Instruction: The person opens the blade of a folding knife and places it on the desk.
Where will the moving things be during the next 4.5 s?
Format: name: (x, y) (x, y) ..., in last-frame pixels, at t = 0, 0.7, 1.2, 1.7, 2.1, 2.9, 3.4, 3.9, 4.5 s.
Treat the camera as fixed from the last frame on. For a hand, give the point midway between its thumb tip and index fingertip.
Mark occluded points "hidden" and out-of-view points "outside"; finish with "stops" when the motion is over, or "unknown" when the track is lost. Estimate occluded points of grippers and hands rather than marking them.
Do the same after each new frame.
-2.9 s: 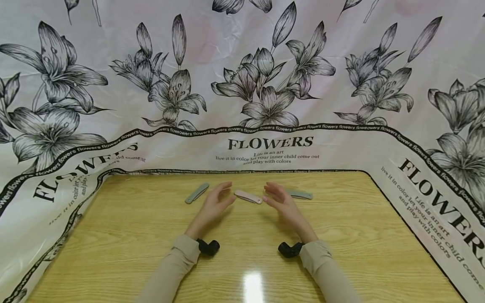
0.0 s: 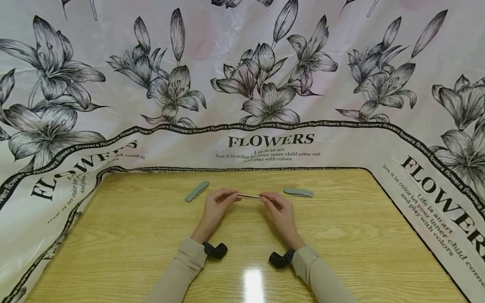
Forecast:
pink folding knife: (249, 196) (247, 209) (246, 214) (246, 220) (246, 222) stops
left hand: (240, 193) (239, 202) (242, 209) (246, 215) (249, 219) stops
right hand: (265, 197) (262, 210) (260, 216) (257, 220) (255, 221) (255, 222) (256, 221) stops

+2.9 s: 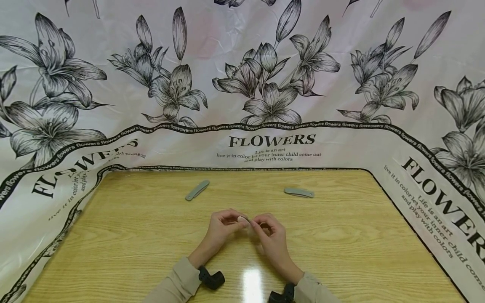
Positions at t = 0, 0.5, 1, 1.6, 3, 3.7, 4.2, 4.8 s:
left hand: (250, 220) (251, 221) (251, 220) (251, 220) (250, 219) (243, 213) (238, 208) (232, 206)
right hand: (256, 222) (257, 221) (257, 221) (259, 219) (269, 214) (275, 211) stops

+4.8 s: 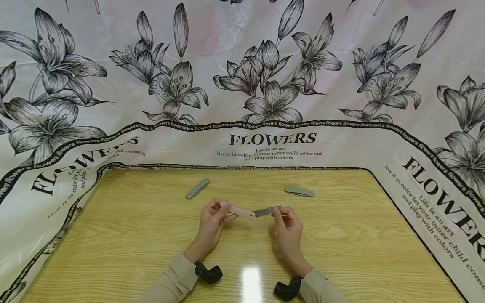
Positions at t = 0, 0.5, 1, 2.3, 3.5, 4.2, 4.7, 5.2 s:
pink folding knife: (249, 215) (247, 209) (247, 208) (248, 222) (247, 237) stops
left hand: (232, 204) (228, 202) (227, 202) (228, 218) (231, 231) stops
right hand: (278, 210) (275, 212) (275, 214) (282, 221) (280, 236) stops

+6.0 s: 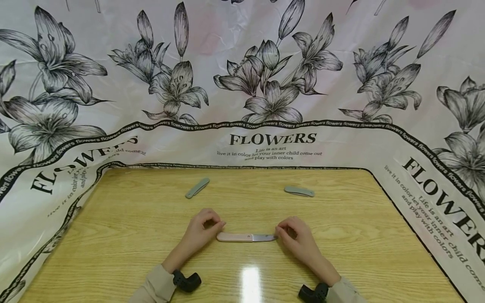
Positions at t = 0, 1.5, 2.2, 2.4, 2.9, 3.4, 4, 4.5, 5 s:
green folding knife: (198, 188) (198, 188) (200, 189) (202, 191) (212, 194) (217, 194) (225, 197) (229, 203) (228, 206)
left hand: (228, 224) (196, 187) (199, 194) (201, 193) (208, 195) (213, 196) (227, 203) (235, 208) (235, 209)
right hand: (280, 228) (236, 186) (221, 189) (222, 190) (224, 191) (228, 188) (233, 184) (231, 193) (234, 199)

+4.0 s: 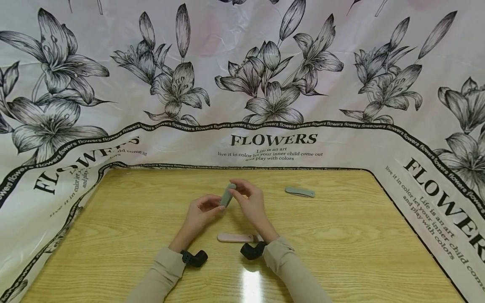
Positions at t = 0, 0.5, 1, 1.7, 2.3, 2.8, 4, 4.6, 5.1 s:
green folding knife: (227, 197) (230, 204) (229, 206) (229, 207) (229, 206) (230, 207) (232, 211) (237, 216) (238, 219)
left hand: (228, 203) (236, 208) stops
right hand: (234, 185) (232, 194) (235, 199) (236, 201) (238, 199) (237, 198) (257, 203) stops

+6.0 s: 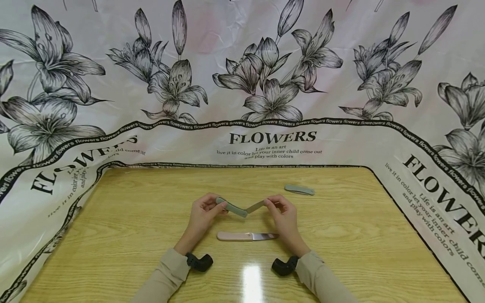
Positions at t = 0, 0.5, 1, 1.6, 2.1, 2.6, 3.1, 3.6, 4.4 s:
left hand: (229, 202) (227, 200) (221, 201) (219, 200) (220, 200) (227, 203) (229, 209) (231, 213) (231, 213)
right hand: (268, 200) (270, 200) (272, 202) (269, 206) (270, 206) (275, 206) (277, 211) (277, 218) (276, 219)

